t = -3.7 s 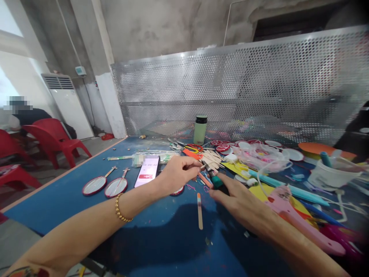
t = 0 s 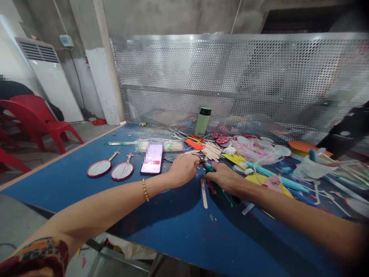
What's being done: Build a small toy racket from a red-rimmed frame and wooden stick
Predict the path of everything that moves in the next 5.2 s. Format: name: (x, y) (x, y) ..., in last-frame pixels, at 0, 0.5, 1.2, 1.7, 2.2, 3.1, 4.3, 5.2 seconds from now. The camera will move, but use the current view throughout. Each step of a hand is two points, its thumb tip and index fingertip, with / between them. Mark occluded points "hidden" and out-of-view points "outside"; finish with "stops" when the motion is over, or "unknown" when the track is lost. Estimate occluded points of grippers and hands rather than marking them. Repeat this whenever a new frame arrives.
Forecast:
green-handled cutting pliers: (212, 172) (213, 172) (218, 175) (215, 170) (222, 170) (216, 167) stops
thin wooden stick: (201, 161) (201, 161) (202, 160) (201, 162) (198, 147) (202, 150) (203, 153) (202, 153)
left hand: (199, 161)/(197, 170) (201, 165)/(196, 167) (200, 164)/(198, 169) (197, 166)/(201, 170) (194, 151)/(198, 154) (199, 153)/(199, 159) (198, 156)/(198, 162) (199, 157)/(198, 161)
right hand: (198, 172)/(205, 183) (198, 174)/(205, 184) (212, 178)/(208, 176) (212, 179)/(214, 183) (215, 173)/(212, 176) (210, 173)/(212, 175) (208, 173)/(212, 177) (208, 173)/(212, 178)

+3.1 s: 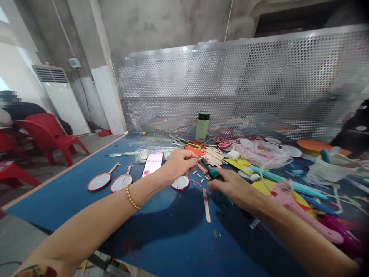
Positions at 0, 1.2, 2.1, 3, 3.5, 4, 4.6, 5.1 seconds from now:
green-handled cutting pliers: (216, 175) (214, 176) (214, 176) (213, 176) (212, 176) (213, 174) (208, 173) (207, 172)

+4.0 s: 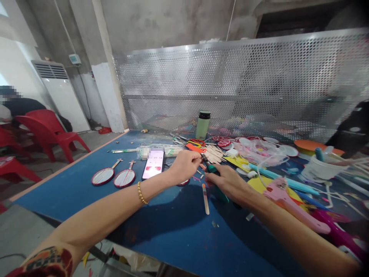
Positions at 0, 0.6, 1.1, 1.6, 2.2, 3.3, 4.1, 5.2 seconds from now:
green-handled cutting pliers: (212, 170) (207, 169) (206, 168) (208, 169) (212, 173) (222, 165) (216, 171) (214, 172)
thin wooden stick: (202, 156) (198, 159) (197, 160) (199, 159) (200, 156) (194, 151) (201, 152) (201, 156)
left hand: (198, 160)/(194, 168) (197, 162)/(192, 168) (201, 161)/(195, 164) (196, 162)/(192, 169) (195, 160)/(194, 167) (187, 158)/(196, 157) (200, 158)/(200, 166) (200, 161)/(200, 169)
right hand: (207, 175)/(210, 181) (203, 175)/(206, 182) (203, 177)/(205, 183) (206, 178)/(208, 183) (206, 179)/(206, 183) (212, 169)/(212, 171) (210, 178)/(210, 180) (208, 178)/(211, 182)

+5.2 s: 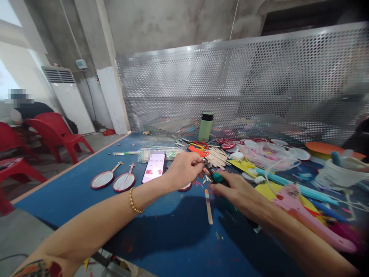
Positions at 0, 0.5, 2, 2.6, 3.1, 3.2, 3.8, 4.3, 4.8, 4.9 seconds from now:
green-handled cutting pliers: (217, 178) (216, 178) (214, 176) (213, 176) (214, 175) (216, 177) (213, 180) (211, 186) (227, 176) (234, 169)
left hand: (202, 166)/(203, 174) (201, 167)/(202, 176) (198, 166)/(200, 172) (197, 166)/(199, 171) (194, 164)/(197, 170) (191, 159)/(192, 163) unknown
right hand: (211, 184)/(215, 189) (212, 184)/(215, 189) (211, 180)/(210, 186) (208, 178)/(209, 186) (207, 178)/(210, 187) (209, 179)/(210, 184) (212, 188)/(214, 185) (208, 190)/(210, 191) (217, 174)/(215, 173) (223, 167)/(220, 168)

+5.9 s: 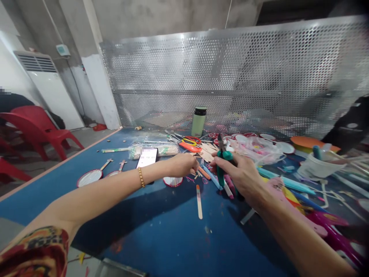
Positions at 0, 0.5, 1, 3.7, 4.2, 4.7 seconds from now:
green-handled cutting pliers: (224, 159) (223, 159) (220, 161) (194, 142) (181, 141) (181, 141)
left hand: (192, 169)/(195, 175) (194, 172)/(202, 178) (188, 174)/(193, 183) (200, 142)/(208, 138) unknown
right hand: (214, 156)/(213, 164) (214, 159)/(212, 160) (212, 161)/(209, 164) (244, 145)/(236, 144) (237, 152)/(226, 148) (232, 157)/(225, 154)

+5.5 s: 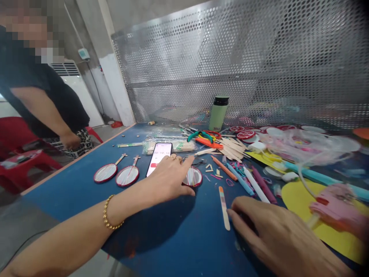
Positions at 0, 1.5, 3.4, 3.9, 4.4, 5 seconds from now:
red-rimmed round racket frame: (191, 178) (204, 214) (211, 215) (214, 214) (212, 214) (213, 210)
left hand: (195, 193)/(193, 158) (193, 224)/(211, 185) (201, 226)/(206, 238) (204, 230)/(207, 234) (202, 220)/(205, 218) (210, 187)/(204, 202)
right hand: (227, 210)/(240, 227) (242, 211)/(247, 218) unknown

